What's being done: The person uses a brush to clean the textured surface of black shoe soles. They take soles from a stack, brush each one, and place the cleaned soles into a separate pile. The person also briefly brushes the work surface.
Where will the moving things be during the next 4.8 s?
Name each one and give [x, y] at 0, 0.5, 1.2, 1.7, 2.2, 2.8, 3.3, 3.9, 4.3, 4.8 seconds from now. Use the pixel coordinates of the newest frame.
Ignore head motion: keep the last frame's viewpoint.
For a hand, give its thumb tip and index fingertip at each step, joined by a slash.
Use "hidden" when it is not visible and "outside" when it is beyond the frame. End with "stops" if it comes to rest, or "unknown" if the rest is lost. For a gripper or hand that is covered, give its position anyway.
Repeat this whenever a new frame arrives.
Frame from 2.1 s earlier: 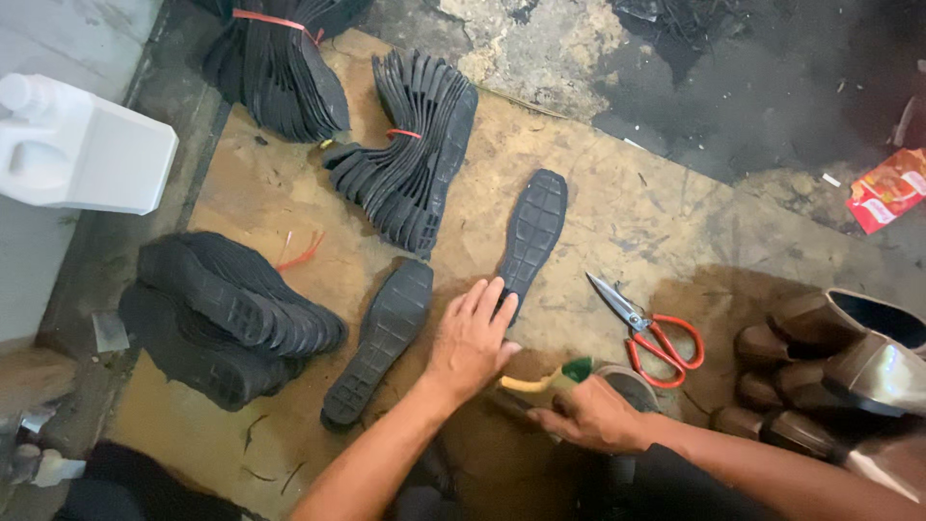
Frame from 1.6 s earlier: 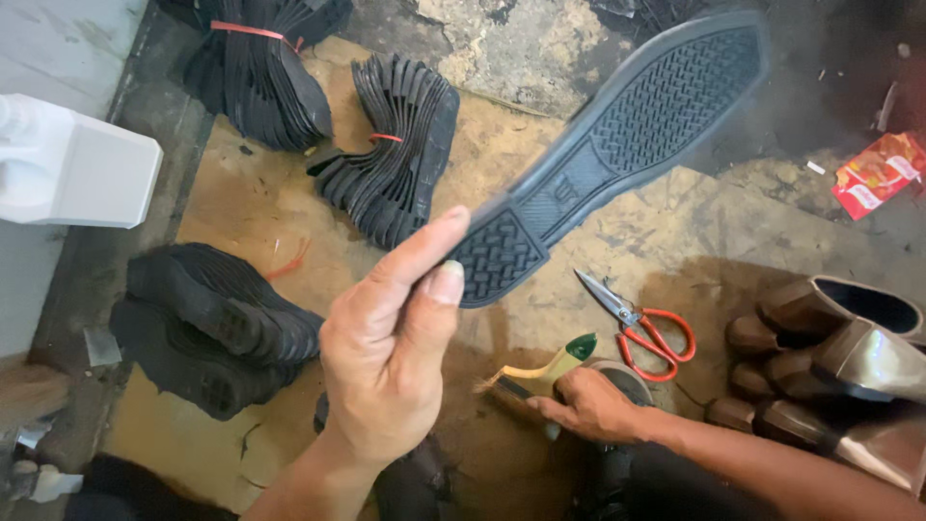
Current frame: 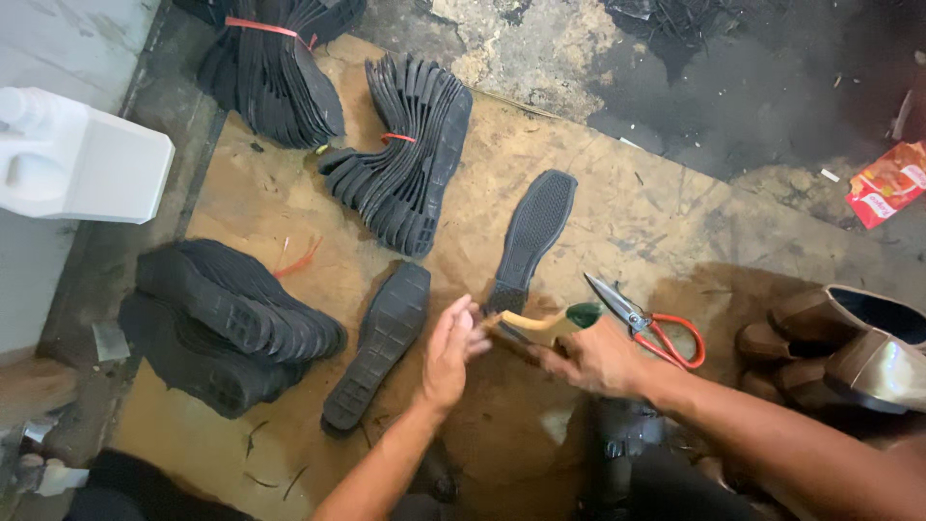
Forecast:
yellow brush with green handle tip: [538, 327] [506, 445] [540, 277] [528, 321] [529, 283] [518, 273] [615, 190] [510, 280] [622, 169] [628, 185]
black rubber shoe sole: [527, 249] [529, 231] [511, 279] [511, 272] [511, 272] [511, 273] [507, 270] [493, 302] [477, 297] [383, 342]
left hand: [464, 316]/[466, 293] [495, 300]/[494, 266] [461, 337]/[471, 320] [461, 333]/[473, 315] [461, 333]/[473, 315] [463, 331]/[472, 314] [487, 342]/[486, 306] [446, 352]/[463, 338] [434, 347]/[445, 342] [363, 414]/[353, 400]
right hand: [546, 348]/[539, 331] [530, 460]/[538, 439] [543, 310]/[535, 279] [560, 365]/[532, 336] [548, 340]/[537, 318] [556, 262]/[556, 245] [607, 203]/[612, 188] [523, 300]/[519, 291] [615, 177]/[616, 183] [620, 193]/[623, 189]

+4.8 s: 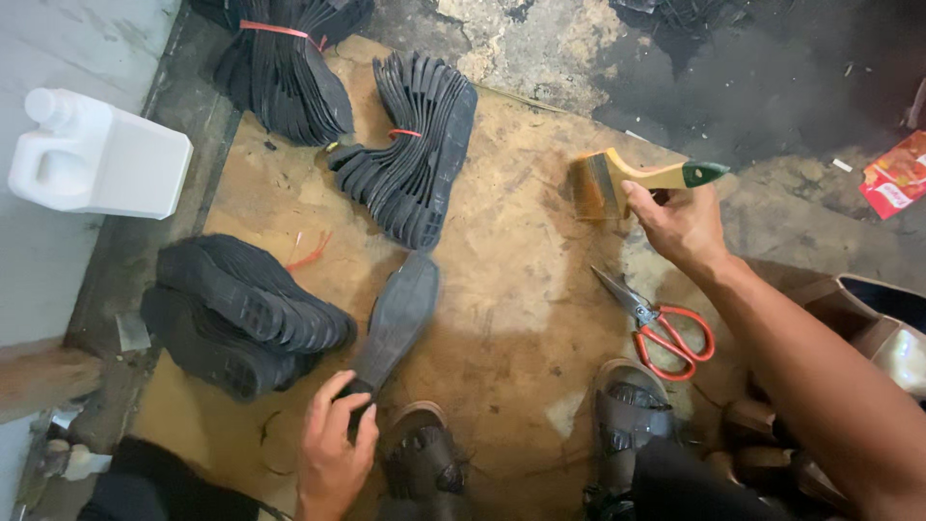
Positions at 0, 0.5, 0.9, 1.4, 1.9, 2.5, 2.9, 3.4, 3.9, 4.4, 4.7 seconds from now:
yellow brush with green handle tip: [637, 179] [474, 386] [658, 119] [567, 277] [580, 262] [520, 277] [631, 19] [711, 219] [699, 192] [565, 183] [528, 291]
black rubber shoe sole: [451, 162] [451, 162] [451, 162] [451, 162] [453, 168] [412, 163] [379, 264] [520, 244] [522, 247] [525, 267] [528, 265]
left hand: [372, 407]/[363, 393] [388, 384]/[371, 350] [393, 384]/[374, 351] [425, 293]/[410, 259] [436, 247]/[426, 228] [405, 228]/[387, 209] [362, 308]/[343, 287] [494, 307]/[487, 281] [503, 339]/[514, 318] [523, 401]/[528, 372] [519, 405]/[518, 386]
right hand: [629, 187]/[632, 184] [490, 385]/[496, 367] [649, 143]/[652, 131] [571, 292]/[569, 269] [598, 281]/[593, 268] [524, 297]/[512, 279] [589, 47]/[608, 48] [711, 233]/[698, 207] [704, 212]/[701, 189] [576, 219]/[575, 210] [576, 244]/[560, 224]

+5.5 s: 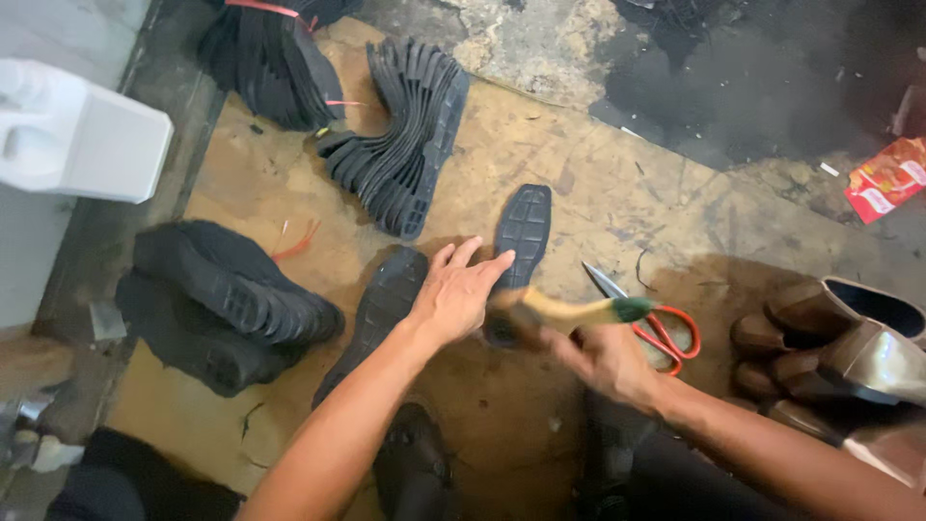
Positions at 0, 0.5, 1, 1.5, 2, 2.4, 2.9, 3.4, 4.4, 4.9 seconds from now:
yellow brush with green handle tip: [561, 311] [536, 327] [537, 352] [525, 355] [531, 378] [535, 390] [528, 383] [537, 383] [549, 318] [502, 451]
black rubber shoe sole: [518, 262] [519, 259] [517, 261] [516, 259] [514, 259] [512, 248] [639, 149] [533, 246] [536, 240] [535, 231]
left hand: [475, 291]/[508, 256] [469, 288]/[503, 258] [464, 287]/[503, 255] [465, 288]/[502, 253] [468, 285]/[501, 252] [516, 330]/[523, 296] [448, 296]/[453, 246] [460, 336]/[459, 312] [465, 311]/[470, 287] [498, 297]/[502, 269]
right hand: [549, 362]/[559, 361] [540, 353]/[542, 341] [552, 371]/[571, 367] [541, 365]/[543, 350] [548, 401]/[546, 391] [535, 419]/[533, 395] [533, 412]/[558, 408] [539, 407]/[533, 384] [537, 350]/[542, 337] [532, 465]/[534, 449]

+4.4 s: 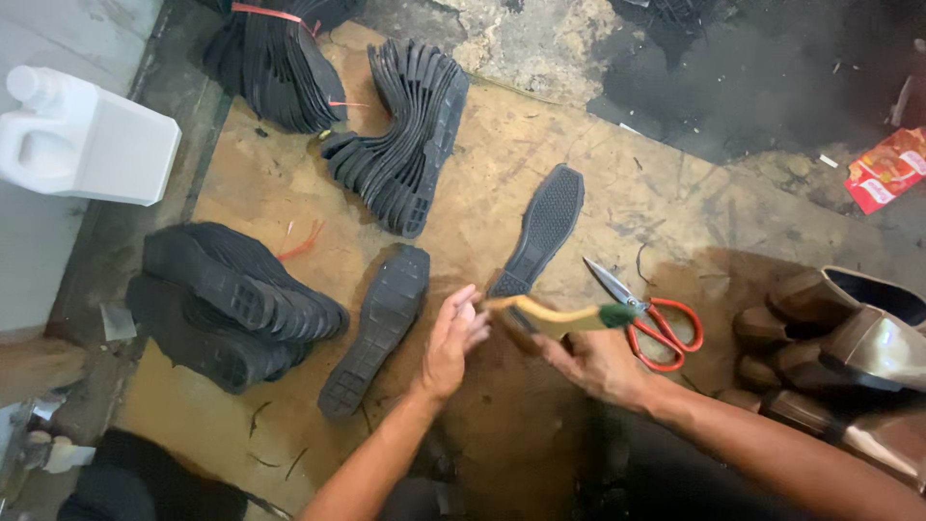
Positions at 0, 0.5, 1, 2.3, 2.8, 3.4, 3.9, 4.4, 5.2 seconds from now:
yellow brush with green handle tip: [553, 317] [509, 451] [570, 263] [535, 305] [534, 297] [533, 341] [696, 125] [656, 160] [586, 224]
black rubber shoe sole: [538, 239] [537, 229] [494, 251] [492, 272] [505, 271] [507, 272] [511, 270] [492, 278] [496, 287]
left hand: [469, 312]/[473, 287] [502, 296]/[504, 269] [445, 312]/[457, 294] [444, 336]/[451, 318] [458, 337]/[462, 319] [462, 353]/[462, 329] [488, 351]/[482, 335] [450, 330]/[453, 314] [444, 339]/[459, 334]
right hand: [541, 348]/[546, 336] [539, 465]/[541, 449] [552, 290]/[547, 279] [550, 329]/[540, 313] [515, 349]/[516, 338] [534, 378]/[529, 364] [654, 171]/[654, 159] [614, 207]/[616, 193] [577, 245]/[592, 245]

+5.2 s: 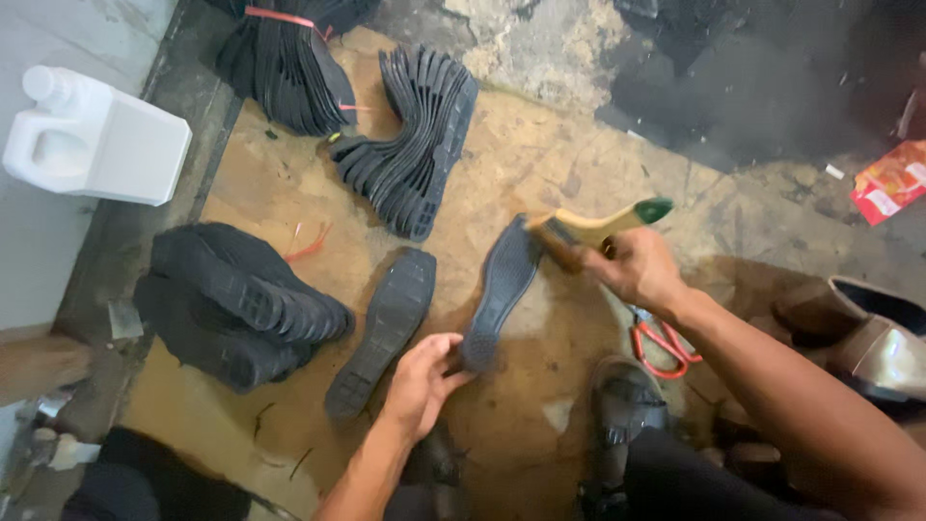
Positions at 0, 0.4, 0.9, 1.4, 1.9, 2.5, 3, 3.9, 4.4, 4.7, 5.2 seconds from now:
yellow brush with green handle tip: [590, 230] [601, 230] [606, 231] [608, 233] [528, 381] [518, 347] [605, 243] [670, 169] [643, 196] [615, 162] [679, 143]
black rubber shoe sole: [501, 292] [482, 292] [390, 319] [388, 322] [392, 334] stops
black rubber shoe sole: [449, 156] [449, 156] [449, 156] [449, 156] [449, 156] [449, 156] [444, 170] [493, 192] [541, 240] [548, 250] [555, 243]
left hand: [448, 343]/[462, 338] [451, 336]/[452, 310] [379, 392]/[369, 352] [376, 388]/[361, 358] [399, 381]/[391, 348] [407, 273]/[408, 251] [425, 249]/[412, 216] [481, 219]/[473, 207] [517, 304]/[513, 270] [517, 307]/[510, 285] [519, 299]/[516, 289]
right hand: [581, 251]/[596, 251] [585, 252]/[595, 249] [587, 253]/[588, 243] [589, 254]/[591, 241] [543, 399]/[551, 386] [541, 358]/[537, 344] [622, 235]/[614, 218] [675, 187]/[674, 170] [618, 232]/[612, 209] [595, 205]/[601, 200] [622, 176]/[623, 190]

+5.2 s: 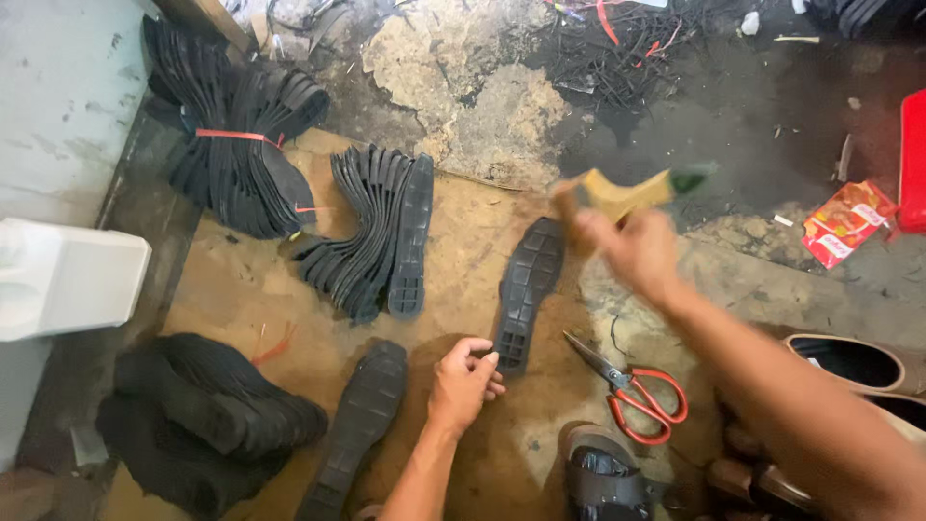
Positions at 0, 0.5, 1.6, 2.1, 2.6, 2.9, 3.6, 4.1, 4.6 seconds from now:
yellow brush with green handle tip: [625, 198] [536, 367] [544, 357] [538, 370] [539, 421] [537, 428] [564, 327] [605, 163] [527, 356]
black rubber shoe sole: [525, 295] [530, 290] [534, 291] [534, 289] [539, 291] [561, 267] [503, 286] [515, 296] [522, 283]
left hand: [494, 356]/[492, 346] [490, 347]/[491, 341] [489, 344]/[490, 339] [488, 344]/[489, 339] [525, 364]/[510, 325] [525, 303]/[530, 274] [491, 365]/[465, 327] [489, 366]/[479, 330] [466, 345]/[475, 330]
right hand: [577, 234]/[581, 243] [541, 381]/[538, 365] [538, 390]/[561, 390] [536, 392]/[538, 373] [540, 456]/[541, 434] [546, 460]/[554, 443] [547, 355]/[541, 333] [570, 199]/[581, 207] [533, 381]/[529, 360]

